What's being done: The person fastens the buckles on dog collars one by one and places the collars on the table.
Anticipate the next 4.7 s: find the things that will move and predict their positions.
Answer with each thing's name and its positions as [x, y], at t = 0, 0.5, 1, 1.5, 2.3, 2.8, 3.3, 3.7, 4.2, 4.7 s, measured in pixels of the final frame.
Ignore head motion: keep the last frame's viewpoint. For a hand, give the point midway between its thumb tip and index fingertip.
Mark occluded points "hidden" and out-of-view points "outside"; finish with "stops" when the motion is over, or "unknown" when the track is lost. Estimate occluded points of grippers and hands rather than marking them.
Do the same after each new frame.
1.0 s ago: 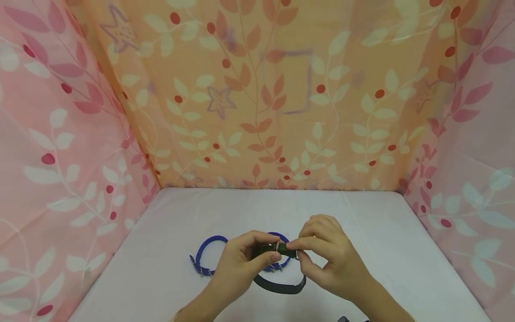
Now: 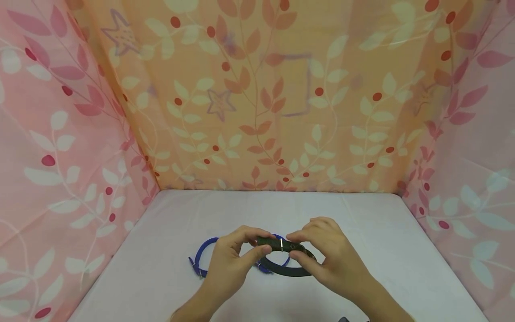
dark green dog collar: [286, 257] [284, 256] [281, 262] [283, 259] [280, 262] [281, 265] [277, 260] [274, 263] stops
left hand: [270, 244] [262, 237] [277, 249] [278, 249] [283, 256] [285, 256] [275, 245] [279, 253] stops

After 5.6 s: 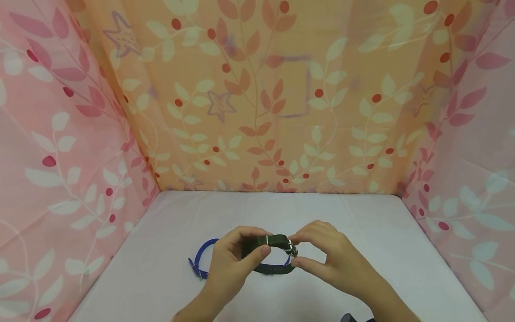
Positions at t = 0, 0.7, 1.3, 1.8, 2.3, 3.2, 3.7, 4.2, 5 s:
dark green dog collar: [270, 255] [284, 244] [291, 232] [295, 237] [292, 225] [314, 231] [318, 246] [324, 250] [326, 253]
left hand: [267, 243] [258, 237] [272, 238] [273, 237] [269, 233] [296, 234] [302, 245] [308, 250] [311, 254]
right hand: [290, 255] [306, 251] [309, 254] [307, 253] [308, 230] [332, 236] [335, 251] [339, 256] [342, 260]

